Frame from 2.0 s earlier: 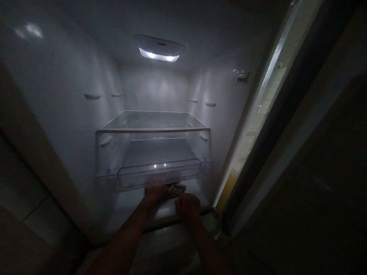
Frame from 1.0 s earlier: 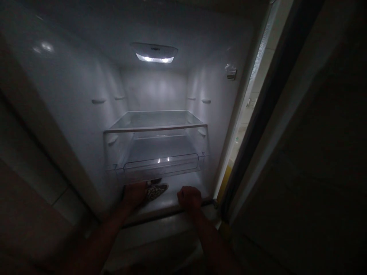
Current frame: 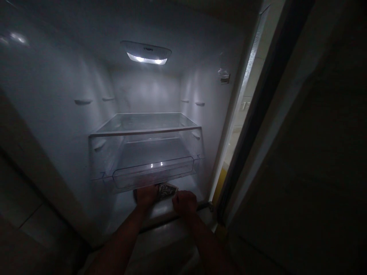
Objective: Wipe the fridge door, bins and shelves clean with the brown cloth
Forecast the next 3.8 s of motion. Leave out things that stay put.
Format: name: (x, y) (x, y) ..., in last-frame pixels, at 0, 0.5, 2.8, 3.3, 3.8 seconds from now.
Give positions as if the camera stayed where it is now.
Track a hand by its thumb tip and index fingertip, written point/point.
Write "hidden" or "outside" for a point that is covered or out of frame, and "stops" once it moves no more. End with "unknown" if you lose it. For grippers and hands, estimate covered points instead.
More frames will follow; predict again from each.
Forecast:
brown patterned cloth: (158, 192) (153, 197) (149, 196) (148, 199) (148, 195)
left hand: (157, 182)/(156, 185) (150, 193)/(151, 186) (148, 191)/(148, 190) (146, 194)/(147, 188) (148, 187)/(144, 191)

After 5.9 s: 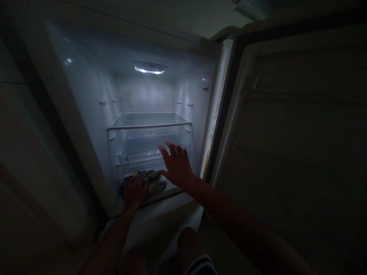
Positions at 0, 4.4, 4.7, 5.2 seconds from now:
brown patterned cloth: (147, 185) (140, 214) (140, 160) (140, 150)
right hand: (158, 171)/(158, 148) (154, 205)/(156, 200) (163, 195)/(164, 191) (159, 200)/(160, 192)

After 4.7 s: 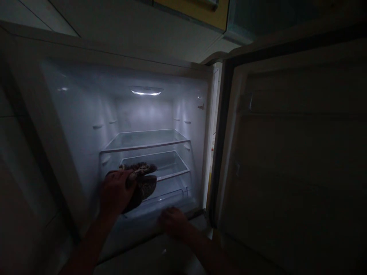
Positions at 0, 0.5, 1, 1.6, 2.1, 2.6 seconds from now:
brown patterned cloth: (133, 186) (137, 172) (165, 170) (178, 166) (137, 163) (175, 163)
left hand: (132, 181)/(131, 175) (141, 167)/(138, 162) (166, 167)/(166, 160) (182, 165)/(180, 161) (139, 158)/(136, 158) (178, 163)/(179, 158)
right hand: (160, 227)/(161, 223) (156, 235)/(157, 223) (157, 235)/(158, 223) (157, 236)/(159, 225) (157, 232)/(160, 223) (157, 237)/(159, 224)

